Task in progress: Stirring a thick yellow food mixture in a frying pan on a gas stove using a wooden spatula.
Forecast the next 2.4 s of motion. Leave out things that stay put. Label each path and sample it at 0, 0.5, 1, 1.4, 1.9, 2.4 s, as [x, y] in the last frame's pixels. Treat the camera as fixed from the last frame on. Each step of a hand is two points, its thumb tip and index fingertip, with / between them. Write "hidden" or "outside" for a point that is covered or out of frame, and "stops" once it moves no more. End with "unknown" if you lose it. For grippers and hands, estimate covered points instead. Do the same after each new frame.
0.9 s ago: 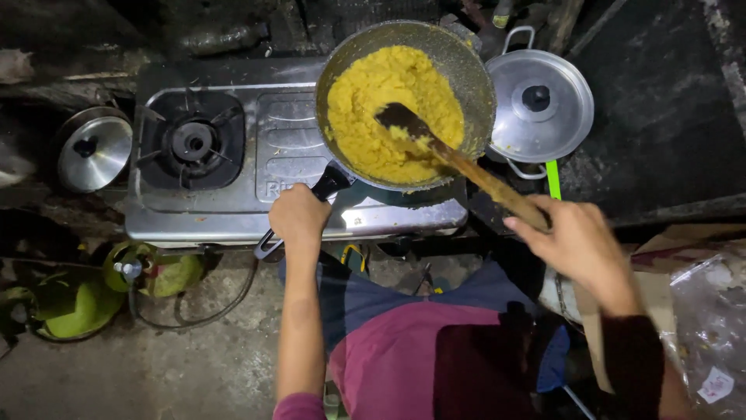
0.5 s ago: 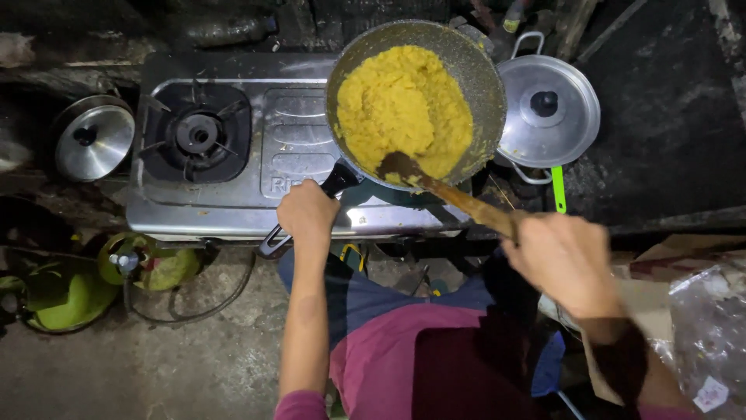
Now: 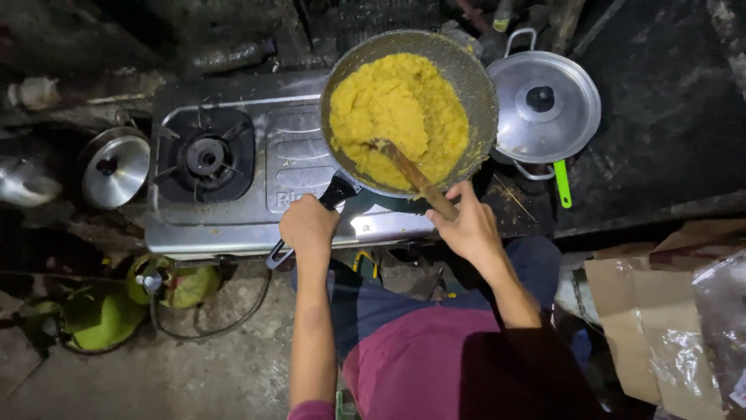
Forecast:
wooden spatula: [414, 176] [399, 177] [431, 185] [472, 201] [444, 175] [430, 149]
right hand: [432, 216]/[451, 200] [412, 229]/[428, 225] [457, 235]/[457, 234] [523, 257]/[543, 237] [474, 223]/[487, 207] [452, 183]/[470, 159]

